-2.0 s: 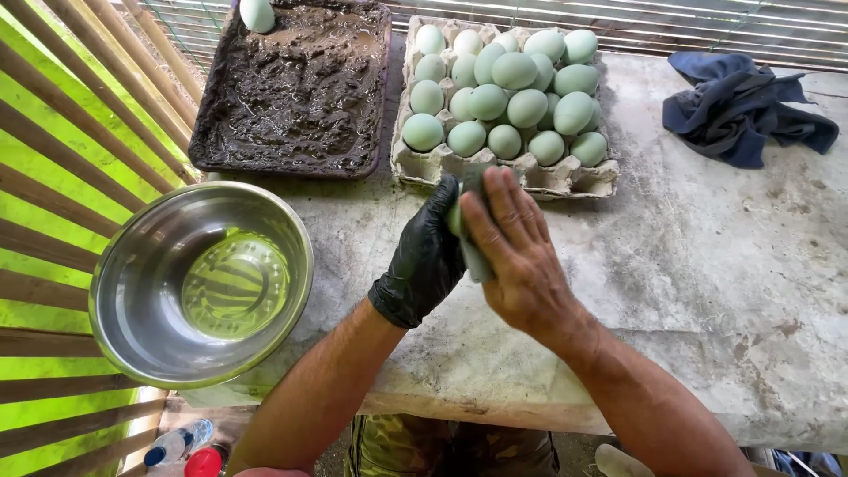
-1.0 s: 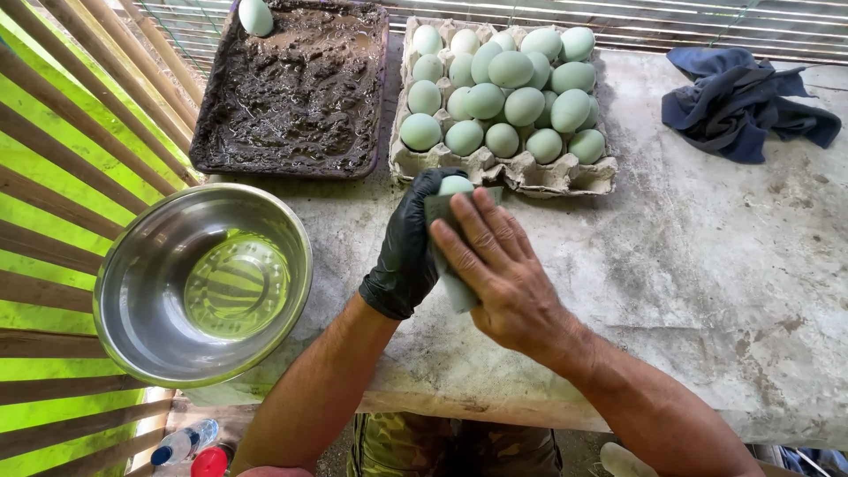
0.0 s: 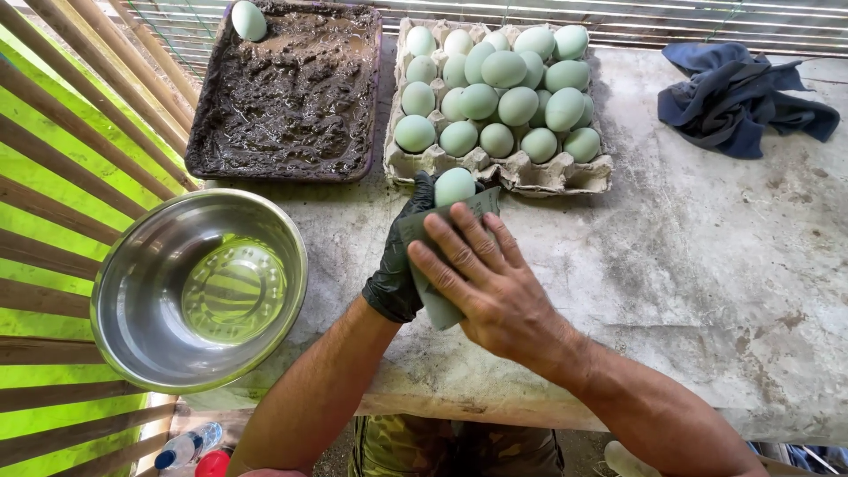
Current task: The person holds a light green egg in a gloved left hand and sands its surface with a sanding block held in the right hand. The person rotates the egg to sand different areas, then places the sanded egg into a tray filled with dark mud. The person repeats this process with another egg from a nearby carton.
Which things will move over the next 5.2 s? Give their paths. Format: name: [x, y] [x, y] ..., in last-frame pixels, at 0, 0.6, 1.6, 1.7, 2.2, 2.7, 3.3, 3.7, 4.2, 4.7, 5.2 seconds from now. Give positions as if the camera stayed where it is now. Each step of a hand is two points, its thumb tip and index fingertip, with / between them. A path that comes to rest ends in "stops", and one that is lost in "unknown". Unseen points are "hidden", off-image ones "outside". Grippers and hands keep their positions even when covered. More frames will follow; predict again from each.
light green egg: [454, 193] [447, 209] [451, 189] hidden hidden hidden [459, 225] [461, 219] [455, 212] [454, 217] [454, 208]
folded gray sandpaper: [448, 256] [447, 255] [449, 250] [475, 227] [476, 228] [478, 228] [480, 222] [484, 212] [477, 220] [477, 221] [463, 228]
left hand: [451, 173]/[470, 169] [423, 163]/[454, 176] [420, 161]/[461, 171] [422, 169]/[464, 180] [459, 163]/[498, 181] [469, 184]/[480, 176] [471, 184]/[484, 190] [455, 179]/[472, 192] [435, 162]/[469, 170] [448, 172]/[475, 178] [462, 171]/[481, 175]
right hand: [450, 285]/[410, 251] [443, 287]/[410, 255] [453, 279]/[421, 239] [473, 249]/[458, 202] [472, 244]/[464, 197] [475, 247]/[464, 196] [474, 241]/[465, 190] [486, 231]/[473, 178] [479, 242]/[470, 189] [479, 242]/[463, 192] [471, 253]/[443, 209]

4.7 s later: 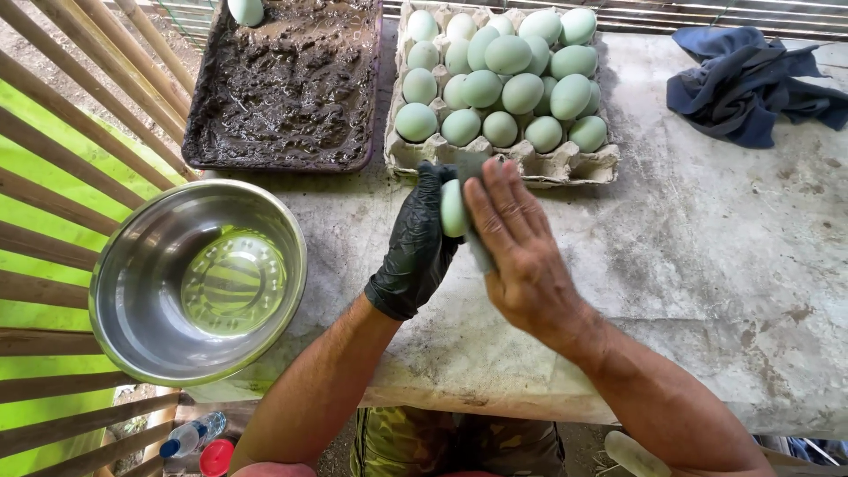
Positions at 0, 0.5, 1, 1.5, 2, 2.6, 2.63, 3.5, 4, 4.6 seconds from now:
light green egg: [456, 208] [456, 199] [457, 190] [457, 182] [461, 195] [462, 186] [461, 186] [456, 198] [453, 206] [458, 194]
folded gray sandpaper: [480, 212] [465, 220] [462, 228] [465, 225] [462, 238] [470, 230] [476, 217] [464, 233] [476, 217] [479, 206]
left hand: [450, 162]/[478, 168] [465, 161]/[484, 165] [474, 171]/[485, 170] [462, 202]/[461, 173] [457, 182]/[470, 165] [458, 176]/[480, 174] [458, 175]/[480, 173] [434, 173]/[465, 178] [448, 171]/[477, 181] [452, 169]/[477, 172]
right hand: [481, 234]/[465, 183] [473, 245]/[444, 200] [466, 256]/[441, 205] [463, 255]/[450, 200] [462, 259]/[441, 209] [472, 250]/[449, 200] [479, 240]/[461, 188] [463, 255]/[446, 204] [480, 241]/[463, 188] [474, 235]/[461, 182]

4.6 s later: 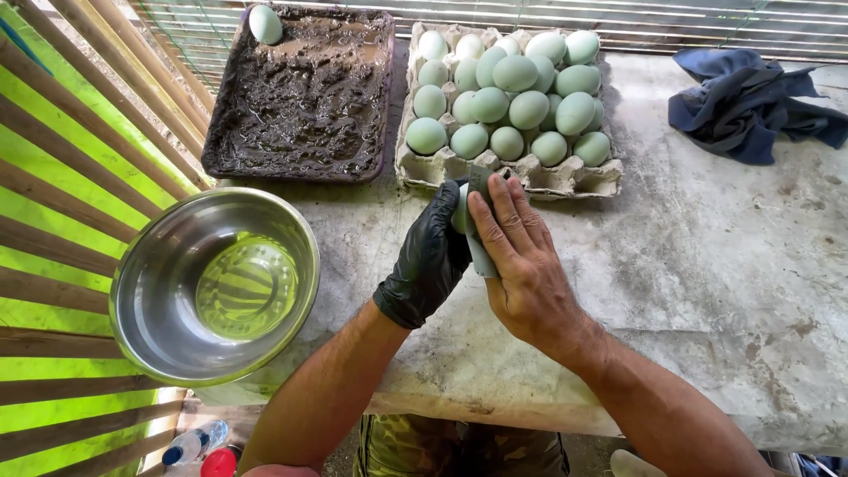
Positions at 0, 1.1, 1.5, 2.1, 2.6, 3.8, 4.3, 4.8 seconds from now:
folded gray sandpaper: [484, 221] [461, 257] [475, 236] [474, 239] [479, 233] [471, 244] [471, 248] [472, 241]
left hand: [458, 185]/[481, 189] [462, 190]/[484, 177] [493, 201]/[496, 176] [465, 203]/[484, 189] [462, 190]/[477, 181] [462, 196]/[480, 188] [463, 196]/[482, 189] [481, 207]/[489, 192]
right hand: [479, 249]/[467, 198] [464, 284]/[437, 233] [481, 259]/[460, 209] [480, 261]/[457, 210] [482, 255]/[465, 203] [470, 266]/[450, 216] [466, 274]/[448, 223] [469, 269]/[455, 215]

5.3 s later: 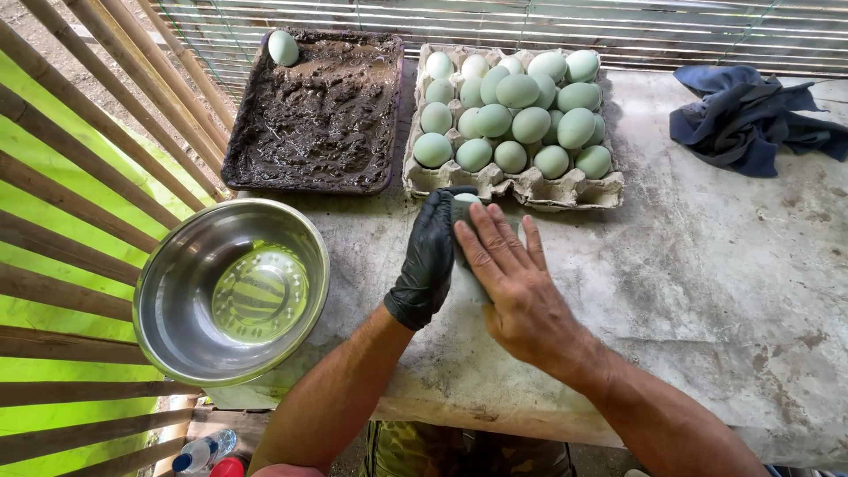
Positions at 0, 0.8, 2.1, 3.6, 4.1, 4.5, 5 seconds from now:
folded gray sandpaper: [474, 249] [483, 245] [478, 243] [458, 261] [459, 263] [476, 243] [460, 263]
left hand: [478, 212]/[483, 194] [475, 199]/[486, 193] [468, 173]/[497, 190] [479, 191]/[492, 179] [479, 187]/[491, 173] [479, 198]/[490, 182] [475, 196]/[483, 176]
right hand: [478, 276]/[457, 224] [484, 268]/[464, 219] [477, 261]/[466, 216] [448, 292]/[437, 239] [452, 292]/[444, 236] [467, 273]/[474, 211] [433, 309]/[441, 243]

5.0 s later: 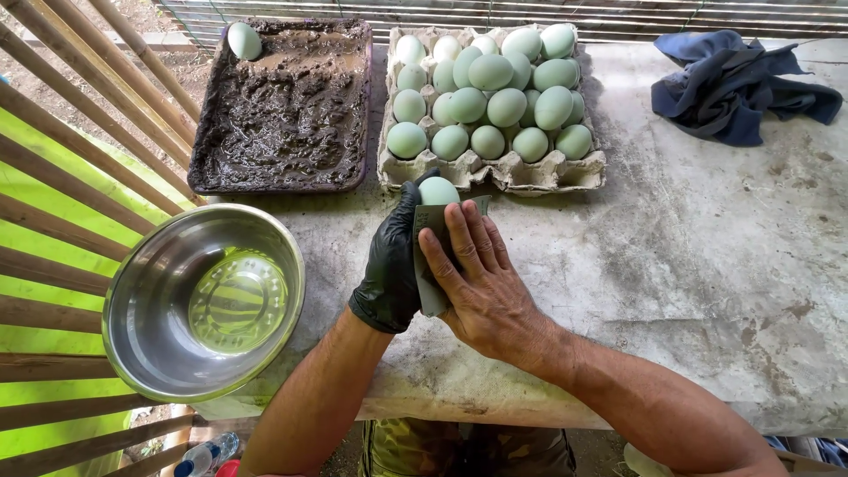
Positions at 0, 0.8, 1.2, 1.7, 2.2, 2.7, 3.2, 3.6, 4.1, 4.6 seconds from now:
light green egg: [439, 197] [434, 194] [431, 193] [432, 192] [432, 191] [468, 222] [434, 187] [471, 230] [425, 193] [449, 214]
folded gray sandpaper: [440, 256] [473, 231] [438, 257] [476, 226] [437, 258] [483, 220] [440, 254] [483, 219] [433, 250] [469, 226]
left hand: [448, 186]/[457, 164] [438, 205]/[455, 186] [442, 201]/[455, 181] [463, 204]/[492, 185] [446, 186]/[463, 172] [456, 195]/[475, 183] [411, 178]/[450, 186] [455, 209]/[456, 182] [430, 196]/[446, 166] [440, 188]/[454, 169]
right hand: [417, 303]/[419, 237] [474, 254]/[459, 196] [433, 288]/[420, 230] [458, 262]/[466, 188] [429, 291]/[423, 227] [467, 256]/[477, 180] [447, 278]/[431, 220] [478, 251]/[474, 185] [442, 279]/[425, 219] [462, 251]/[461, 191]

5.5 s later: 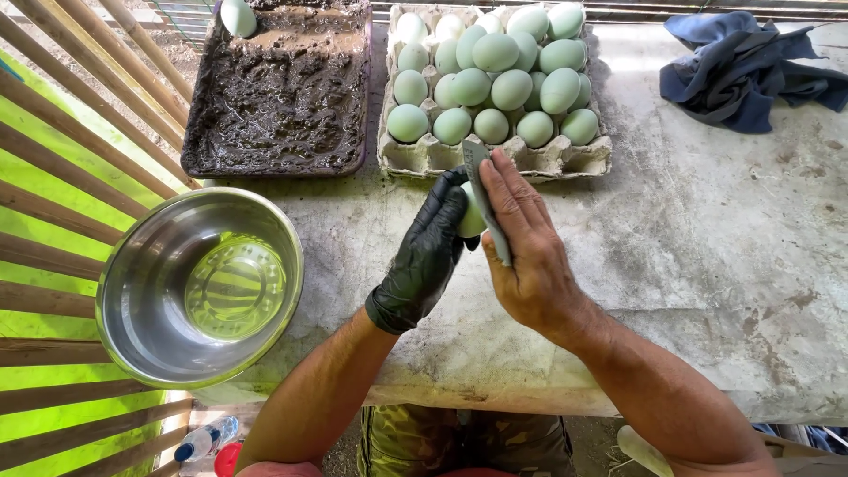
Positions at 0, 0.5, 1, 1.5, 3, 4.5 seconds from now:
light green egg: [470, 211] [431, 175] [450, 192] [449, 176] [451, 181] [442, 183]
folded gray sandpaper: [486, 204] [438, 238] [472, 213] [454, 226] [452, 229] [470, 203]
left hand: [461, 195]/[471, 167] [414, 165]/[441, 163] [438, 176]/[443, 147] [431, 182]/[454, 155] [415, 182]/[431, 161] [428, 165]/[444, 143]
right hand: [483, 235]/[482, 164] [438, 270]/[434, 204] [467, 246]/[467, 173] [456, 250]/[450, 185] [453, 254]/[443, 199] [472, 226]/[462, 168]

